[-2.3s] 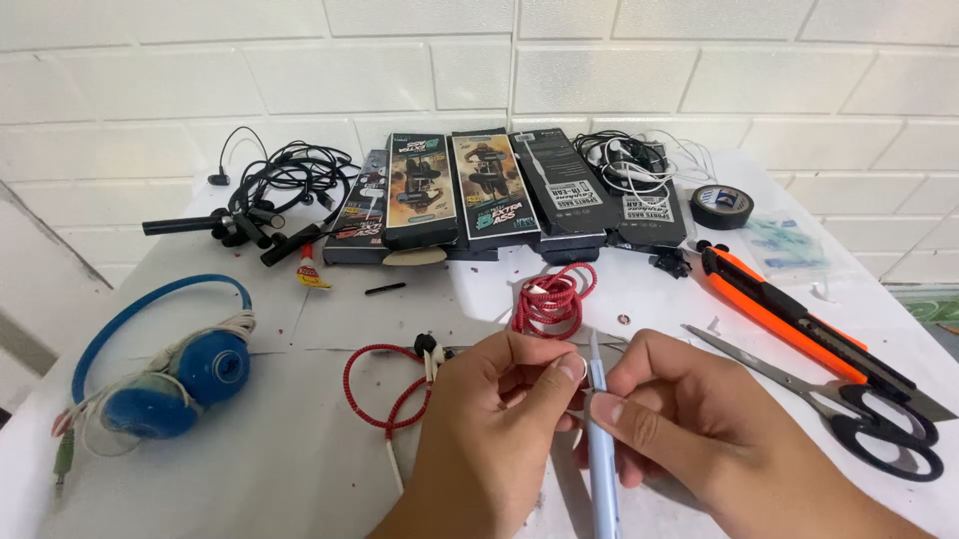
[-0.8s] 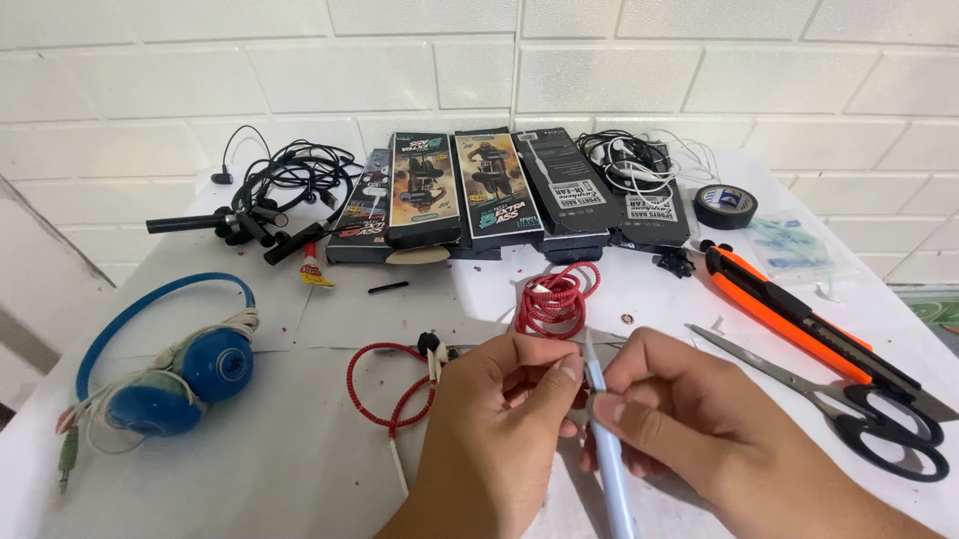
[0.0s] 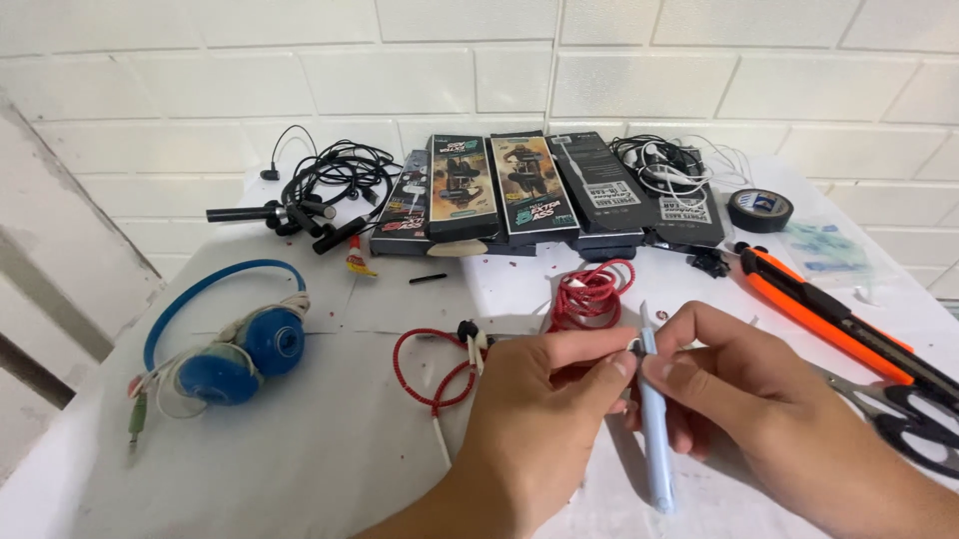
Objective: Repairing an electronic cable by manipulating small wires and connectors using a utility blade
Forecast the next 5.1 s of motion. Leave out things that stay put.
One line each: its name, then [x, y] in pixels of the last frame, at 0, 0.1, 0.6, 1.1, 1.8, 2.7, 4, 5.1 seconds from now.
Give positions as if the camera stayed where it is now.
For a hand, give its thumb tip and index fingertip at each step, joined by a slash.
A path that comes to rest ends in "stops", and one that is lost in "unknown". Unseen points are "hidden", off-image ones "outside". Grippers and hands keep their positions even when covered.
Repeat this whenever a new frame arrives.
light blue craft knife: [653, 412] [656, 412] [688, 427] [672, 439] [681, 443] [676, 447] [677, 417] [682, 388]
white earbud shell: [634, 349] [637, 351] [634, 347] [633, 356] [644, 363] [637, 361] [641, 338] [631, 317]
left hand: [629, 356]/[631, 330] [637, 359]/[639, 332] [634, 361]/[633, 324] [641, 373]/[642, 336] [655, 380]/[661, 350] [641, 378]/[635, 347] [644, 348]/[647, 324] [631, 332]/[644, 309]
right hand: [650, 361]/[662, 387] [655, 365]/[664, 381] [659, 372]/[652, 391] [643, 386]/[667, 404] [650, 398]/[650, 406] [645, 391]/[670, 414] [654, 370]/[655, 393] [666, 380]/[667, 397]

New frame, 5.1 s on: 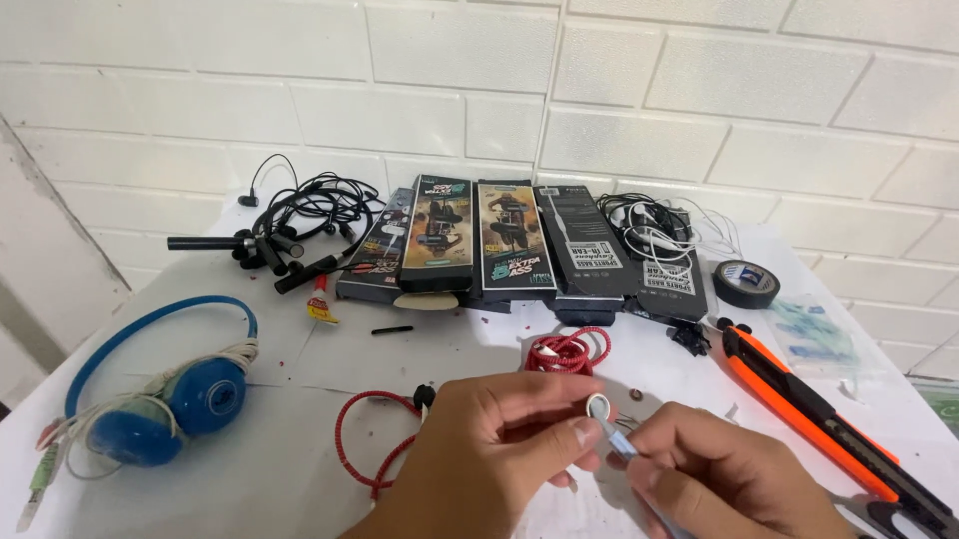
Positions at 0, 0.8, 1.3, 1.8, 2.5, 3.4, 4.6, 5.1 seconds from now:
light blue craft knife: [652, 482] [671, 490] [674, 495] [679, 491] [667, 493] [667, 489] [681, 472] [662, 463]
left hand: [594, 426]/[613, 396] [599, 434]/[610, 401] [604, 437]/[618, 402] [588, 415]/[619, 389] [588, 414]/[620, 394] [590, 415]/[621, 388] [576, 404]/[597, 389] [582, 397]/[612, 384]
right hand: [635, 471]/[635, 490] [647, 451]/[661, 502] [644, 461]/[659, 510] [650, 448]/[661, 496] [648, 463]/[636, 500] [652, 454]/[635, 493] [655, 441]/[641, 461] [656, 463]/[612, 410]

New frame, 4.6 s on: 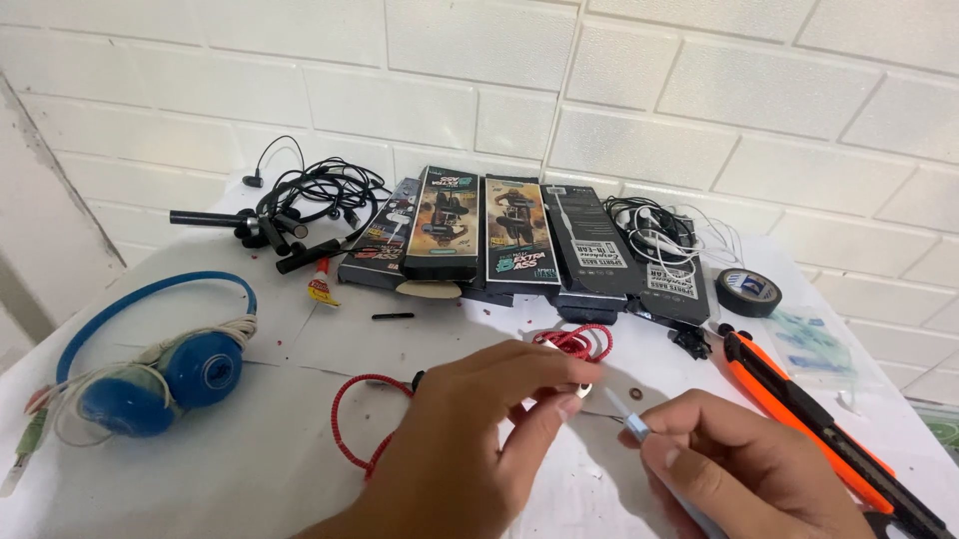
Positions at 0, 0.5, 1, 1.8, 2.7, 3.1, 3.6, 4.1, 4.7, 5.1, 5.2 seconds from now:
light blue craft knife: [671, 475] [653, 464] [653, 455] [655, 455] [665, 455] [672, 449] [672, 463] [665, 455] [661, 455] [669, 447] [669, 447]
left hand: [572, 396]/[593, 382] [578, 390]/[608, 380] [578, 390]/[594, 419] [575, 399]/[600, 395] [569, 396]/[600, 385] [574, 399]/[603, 374] [567, 402]/[602, 379] [574, 397]/[603, 375] [573, 399]/[602, 385] stops
right hand: [647, 442]/[631, 463] [648, 464]/[605, 409] [645, 452]/[600, 398] [642, 465]/[604, 416] [638, 458]/[603, 419] [646, 455]/[606, 408] [638, 468]/[593, 430] [646, 462]/[605, 425] [639, 464]/[598, 429] [646, 457]/[605, 408] [646, 456]/[604, 407]

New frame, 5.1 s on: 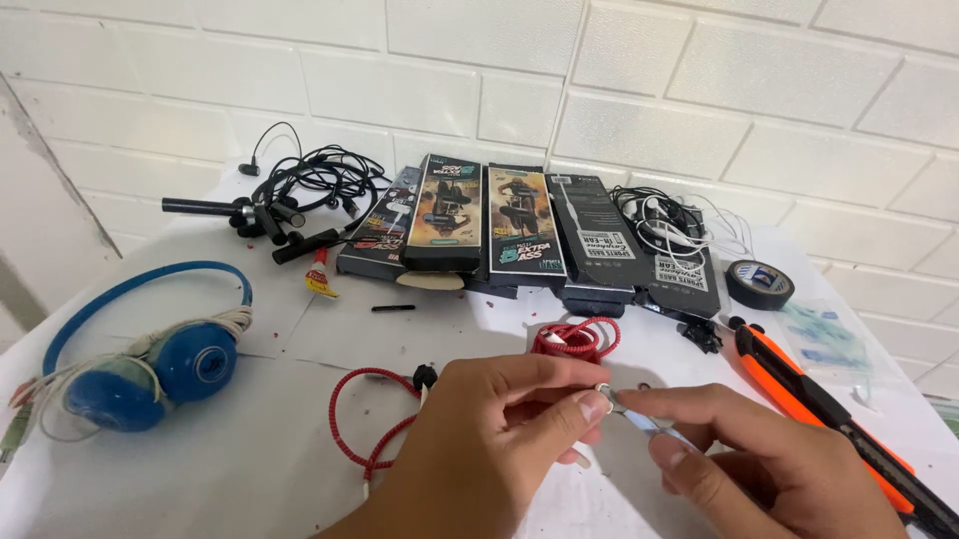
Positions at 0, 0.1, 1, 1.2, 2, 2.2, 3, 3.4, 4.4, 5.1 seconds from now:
light blue craft knife: [683, 448] [683, 448] [686, 444] [686, 453] [689, 453] [694, 450] [681, 446] [663, 459] [650, 464] [662, 462]
white earbud shell: [604, 397] [604, 397] [606, 391] [607, 395] [609, 392] [610, 390] [599, 381] [610, 411] [609, 438] [625, 422]
left hand: [597, 403]/[615, 383] [596, 403]/[616, 386] [598, 405]/[608, 391] [604, 407]/[607, 396] [604, 409]/[602, 400] [597, 398]/[606, 385] [600, 401]/[615, 379] [612, 429]/[616, 399] [602, 418]/[622, 382] [621, 424]/[612, 369]
right hand: [659, 458]/[616, 407] [659, 457]/[615, 406] [663, 456]/[623, 408] [652, 460]/[612, 416] [660, 468]/[622, 414] [665, 464]/[629, 407] [685, 435]/[636, 391] [663, 443]/[631, 417] [656, 457]/[634, 446] [669, 447]/[656, 435]

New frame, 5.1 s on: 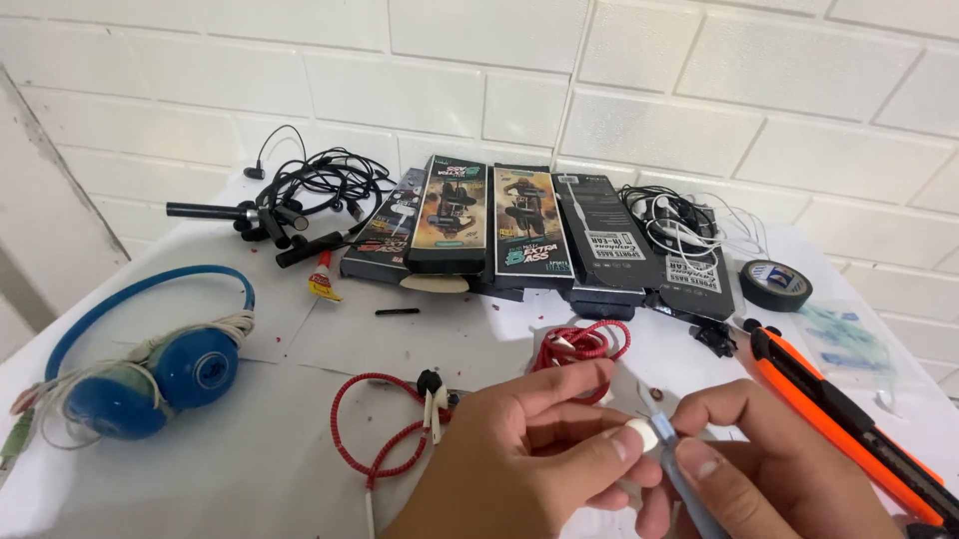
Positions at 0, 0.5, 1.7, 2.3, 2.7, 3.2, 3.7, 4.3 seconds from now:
light blue craft knife: [679, 475] [668, 472] [671, 490] [671, 492] [670, 497] stops
white earbud shell: [640, 434] [638, 439] [636, 449] [643, 456] [635, 451] [637, 451] [642, 457] [633, 447]
left hand: [636, 437]/[626, 377] [627, 445]/[617, 380] [626, 455]/[619, 382] [635, 459]/[611, 370] [629, 454]/[602, 361] [628, 455]/[611, 355] [635, 471]/[624, 348] [627, 451]/[586, 330]
right hand: [686, 458]/[672, 445] [671, 458]/[663, 458] [661, 467]/[668, 475] [668, 468]/[670, 473] [666, 470]/[665, 480] [671, 471]/[670, 472] [668, 472]/[671, 472] [668, 476]/[674, 485]

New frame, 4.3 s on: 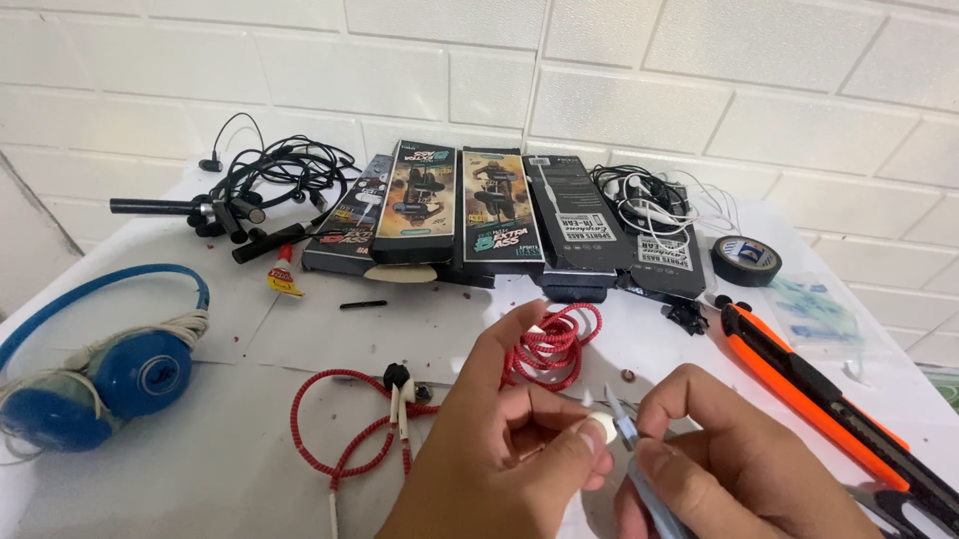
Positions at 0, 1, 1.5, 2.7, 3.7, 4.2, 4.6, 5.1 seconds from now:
left hand: [593, 432]/[554, 312] [595, 427]/[563, 318] [590, 436]/[569, 327] [599, 436]/[562, 317] stops

